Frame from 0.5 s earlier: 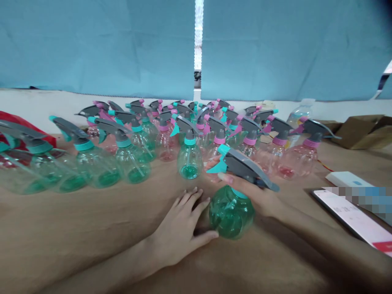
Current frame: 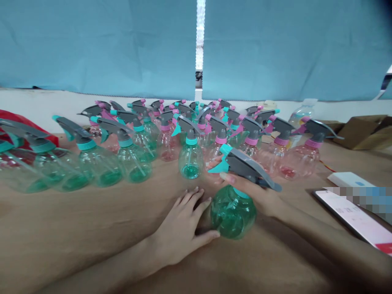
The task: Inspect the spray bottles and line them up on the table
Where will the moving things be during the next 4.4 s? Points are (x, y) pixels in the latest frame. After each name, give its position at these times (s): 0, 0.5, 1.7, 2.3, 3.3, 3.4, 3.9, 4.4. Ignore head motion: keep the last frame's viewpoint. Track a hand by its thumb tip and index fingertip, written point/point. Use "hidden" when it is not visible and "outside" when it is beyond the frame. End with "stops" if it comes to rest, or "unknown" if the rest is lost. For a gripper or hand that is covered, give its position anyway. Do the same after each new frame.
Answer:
right hand: (223, 177)/(215, 166) (225, 175)/(217, 174) (217, 180)/(220, 174) (217, 181)/(221, 179) unknown

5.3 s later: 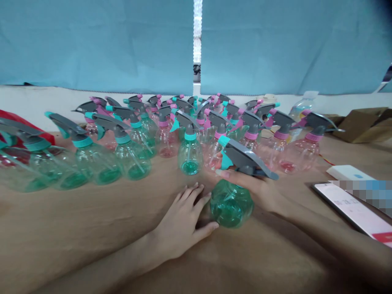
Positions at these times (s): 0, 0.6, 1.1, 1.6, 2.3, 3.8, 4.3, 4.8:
green spray bottle: (233, 194) (235, 193) (235, 193) (217, 189) (158, 165) (162, 154) stops
green spray bottle: (190, 152) (190, 152) (190, 152) (190, 152) (188, 153) (223, 197) (249, 198) (243, 192)
right hand: (219, 171)/(225, 180) (220, 174)/(216, 168) (222, 174)/(221, 169) (200, 169)/(205, 150) (179, 122)/(188, 117) (224, 182)/(249, 184) (257, 181)/(254, 161) (244, 168)/(237, 157)

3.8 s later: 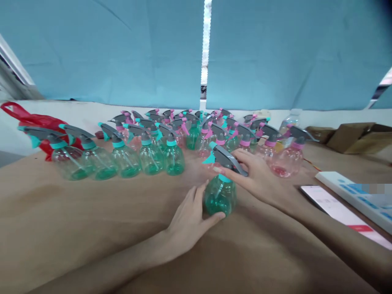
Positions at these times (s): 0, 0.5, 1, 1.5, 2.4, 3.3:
green spray bottle: (221, 189) (245, 192) (239, 184) (237, 182) stops
left hand: (224, 213)/(211, 182) (245, 216)/(234, 185) (221, 209)/(216, 185) (219, 209)/(214, 187) stops
right hand: (218, 168)/(235, 172) (242, 172)/(241, 158) (235, 165)/(230, 157) unknown

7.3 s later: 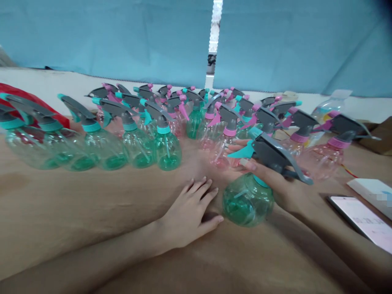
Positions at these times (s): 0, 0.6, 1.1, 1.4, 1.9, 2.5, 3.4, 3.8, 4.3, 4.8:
green spray bottle: (251, 191) (250, 192) (250, 191) (251, 192) (250, 192) (250, 192) (252, 194) (249, 192) (250, 194) (242, 190)
left hand: (223, 220)/(218, 192) (223, 220)/(218, 192) (222, 220)/(218, 192) (223, 220)/(218, 192) (223, 219)/(218, 191) (223, 220)/(218, 192) (223, 220)/(218, 192) (222, 219)/(218, 191) (222, 217)/(218, 190) (209, 221)/(208, 195)
right hand: (240, 164)/(241, 170) (230, 170)/(231, 166) (241, 172)/(239, 167) (243, 172)/(243, 177) (238, 169)/(243, 175) (238, 169)/(251, 177) (246, 173)/(245, 177) (243, 172)/(257, 181) (233, 171)/(240, 163) (239, 199)/(250, 172)

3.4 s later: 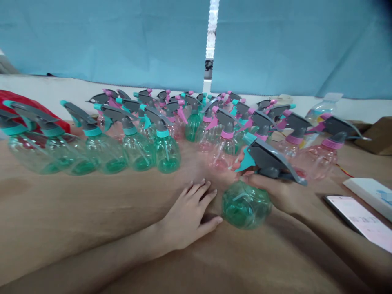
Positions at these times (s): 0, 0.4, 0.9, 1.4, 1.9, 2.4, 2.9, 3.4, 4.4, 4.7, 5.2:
green spray bottle: (249, 194) (247, 193) (247, 195) (240, 191) (193, 161) (193, 152) stops
pink spray bottle: (224, 149) (224, 149) (224, 149) (224, 149) (224, 149) (224, 149) (224, 149) (224, 151) (225, 151) (225, 152) (242, 189)
left hand: (222, 221)/(217, 194) (221, 220)/(217, 193) (221, 219)/(217, 192) (208, 223)/(207, 197) (187, 225)/(191, 203) (187, 224)/(191, 202) (187, 221)/(191, 200) (187, 221)/(190, 200) (200, 180)/(201, 169) (199, 181)/(202, 170) (218, 203)/(210, 173)
right hand: (243, 175)/(243, 178) (241, 174)/(254, 182) (230, 173)/(237, 165) (237, 199)/(247, 173) (186, 165)/(202, 146) (185, 153)/(200, 136) (225, 151)/(231, 145) (214, 146)/(234, 133) (211, 147)/(228, 141) (211, 147)/(229, 142) (221, 183)/(241, 174)

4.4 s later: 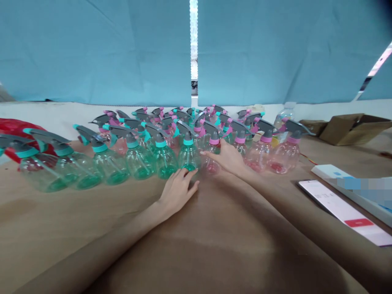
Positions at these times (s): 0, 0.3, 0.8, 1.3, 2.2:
pink spray bottle: (213, 154) (213, 155) (225, 177) (250, 211) (237, 173)
left hand: (196, 181)/(197, 171) (196, 182)/(197, 173) (212, 197)/(203, 173) (247, 239)/(236, 192) (218, 221)/(215, 196)
right hand: (203, 152)/(217, 146) (203, 152)/(217, 147) (212, 178)/(228, 171) (235, 200)/(227, 172) (222, 161)/(221, 159)

